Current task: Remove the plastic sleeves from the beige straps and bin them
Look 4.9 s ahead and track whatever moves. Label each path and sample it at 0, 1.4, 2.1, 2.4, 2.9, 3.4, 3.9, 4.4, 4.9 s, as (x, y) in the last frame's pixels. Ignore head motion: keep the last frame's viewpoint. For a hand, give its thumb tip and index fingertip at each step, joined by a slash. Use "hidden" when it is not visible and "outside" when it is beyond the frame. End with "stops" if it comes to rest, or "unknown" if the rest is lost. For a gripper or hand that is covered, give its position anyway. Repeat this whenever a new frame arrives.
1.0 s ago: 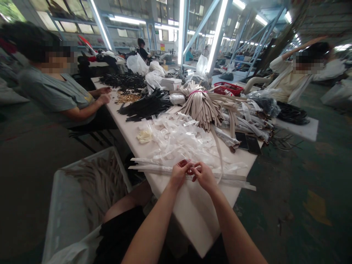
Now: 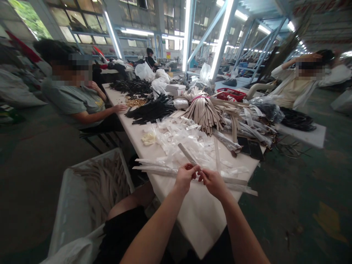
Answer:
beige strap: (218, 172) (201, 172) (194, 169) (186, 167) (178, 167) (177, 166) (181, 166) (187, 170) (185, 165)
clear plastic sleeve: (175, 150) (167, 155) (164, 159) (162, 160) (162, 163) (166, 165) (174, 165) (186, 169) (184, 165)
left hand: (198, 166)/(195, 168) (205, 168)/(209, 170) (195, 161)/(201, 170) (193, 163)/(201, 171) (196, 166)/(206, 171) (199, 165)/(209, 170) (202, 166)/(210, 168) (192, 180)/(195, 171) (192, 174)/(194, 169)
right hand: (201, 172)/(200, 180) (206, 174)/(205, 182) (208, 178)/(209, 187) (209, 179)/(211, 188) (207, 179)/(209, 187) (208, 177)/(207, 181) (205, 175)/(203, 178) (232, 178)/(233, 181) (207, 150)/(206, 152)

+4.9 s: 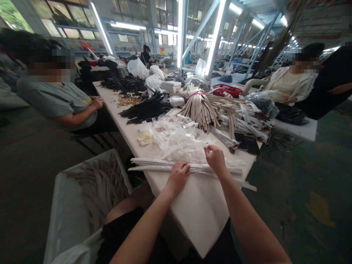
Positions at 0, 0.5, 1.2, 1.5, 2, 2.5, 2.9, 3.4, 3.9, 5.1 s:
clear plastic sleeve: (202, 152) (192, 164) (195, 183) (191, 181) (189, 174) (189, 180) (189, 172) (182, 168) (167, 163) (164, 166)
beige strap: hidden hidden hidden hidden hidden hidden hidden hidden (210, 118) (207, 140)
left hand: (191, 173)/(192, 168) (186, 152)/(187, 154) (187, 152)/(185, 154) (191, 155)/(190, 156) (180, 150)/(178, 152) (188, 158)/(190, 160) (175, 155)/(179, 158) (186, 158)/(188, 161) (186, 157)/(188, 159) (189, 161)/(189, 163)
right hand: (205, 148)/(205, 150) (189, 162)/(189, 162) (192, 161)/(191, 164) (193, 161)/(194, 161) (190, 163)/(189, 167) (187, 165)/(187, 169) (196, 167)/(195, 172) (190, 163)/(191, 166) (209, 130)/(209, 130) (203, 161)/(201, 161)

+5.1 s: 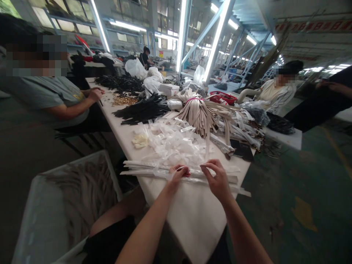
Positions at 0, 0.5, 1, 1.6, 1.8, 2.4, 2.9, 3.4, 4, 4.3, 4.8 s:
clear plastic sleeve: (162, 172) (161, 173) (163, 171) (164, 164) (169, 160) (166, 156) (166, 160) (167, 161) (164, 161) (164, 163) (168, 165)
beige strap: (208, 147) (211, 161) (211, 161) (215, 168) (219, 168) (212, 177) (203, 175) (195, 172) (186, 169) (183, 168) (176, 168)
left hand: (188, 167)/(187, 170) (187, 167)/(186, 171) (190, 170)/(190, 174) (190, 166)/(189, 169) (196, 170)/(195, 173) (196, 170)/(195, 174) (199, 170)/(198, 174) (199, 172)/(198, 178) (196, 170)/(194, 177) (197, 170)/(195, 177) (207, 173)/(205, 178)
right hand: (204, 168)/(202, 168) (193, 174)/(191, 177) (190, 172)/(192, 172) (201, 174)/(202, 183) (202, 174)/(204, 183) (204, 176)/(205, 183) (204, 175)/(206, 183) (205, 177)/(207, 184) (207, 176)/(208, 182) (207, 177)/(207, 182) (206, 174)/(201, 169)

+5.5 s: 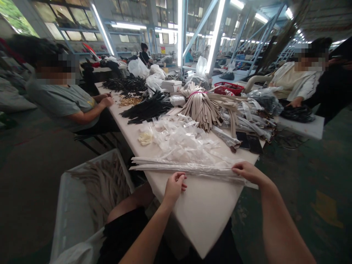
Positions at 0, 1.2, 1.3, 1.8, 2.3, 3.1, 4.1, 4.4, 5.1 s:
clear plastic sleeve: hidden hidden hidden hidden hidden hidden (194, 150) (194, 150) (185, 163)
left hand: (185, 176)/(185, 176) (172, 172)/(172, 162) (172, 172)/(172, 162) (176, 174)/(177, 163) (161, 163)/(161, 157) (134, 155)/(136, 157) (192, 158)/(191, 155) (190, 148)/(190, 147) (166, 160)/(168, 161)
right hand: (233, 171)/(232, 173) (246, 174)/(245, 174) (248, 178)/(246, 177) (245, 176)/(244, 174) (219, 174)/(218, 164) (214, 175)/(212, 167) (199, 148)/(197, 147) (200, 153)/(199, 149) (191, 171)/(189, 169)

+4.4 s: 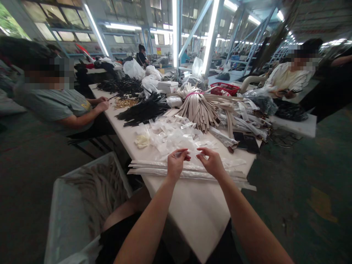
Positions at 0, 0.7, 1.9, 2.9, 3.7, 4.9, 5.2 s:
clear plastic sleeve: (193, 153) (184, 166) (177, 165) (177, 150) (173, 146) (166, 151) (168, 154)
beige strap: hidden hidden hidden hidden (230, 122) (216, 145) (220, 165)
left hand: (188, 151)/(188, 150) (164, 163)/(166, 164) (141, 160)/(141, 159) (158, 129)/(155, 127) (190, 165)/(192, 169) (189, 167)/(190, 171) (187, 167)/(187, 171)
right hand: (198, 155)/(197, 151) (190, 173)/(188, 171) (213, 172)/(213, 176) (208, 169)/(207, 173) (223, 138)/(222, 138) (207, 168)/(205, 167) (195, 180)/(193, 186)

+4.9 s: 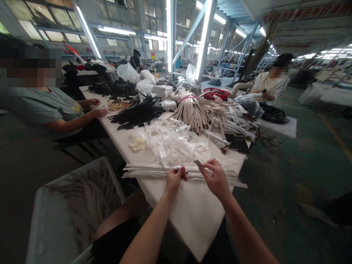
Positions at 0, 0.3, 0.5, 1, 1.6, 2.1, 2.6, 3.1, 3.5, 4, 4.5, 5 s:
clear plastic sleeve: (162, 153) (164, 155) (164, 154) (165, 155) (163, 153) (160, 158) (165, 157) (169, 160) (172, 162) (172, 163) (174, 165) (167, 157)
beige strap: (209, 145) (214, 165) (213, 167) (213, 167) (209, 180) (213, 191) (204, 198) (199, 191) (198, 189) (194, 184) (190, 179) (182, 170)
left hand: (184, 167)/(186, 172) (182, 168)/(183, 172) (182, 168)/(182, 171) (188, 170)/(190, 173) (182, 171)/(184, 173) (183, 176)/(185, 178) (191, 182)/(194, 185) unknown
right hand: (202, 167)/(200, 167) (191, 179)/(189, 186) (191, 180)/(188, 187) (189, 175)/(186, 183) (192, 184)/(192, 191) (198, 189)/(198, 196) (197, 195)/(196, 204) (201, 196)/(199, 206) (202, 197)/(201, 206) (205, 203)/(202, 209) (209, 207)/(205, 212) (200, 186)/(199, 193)

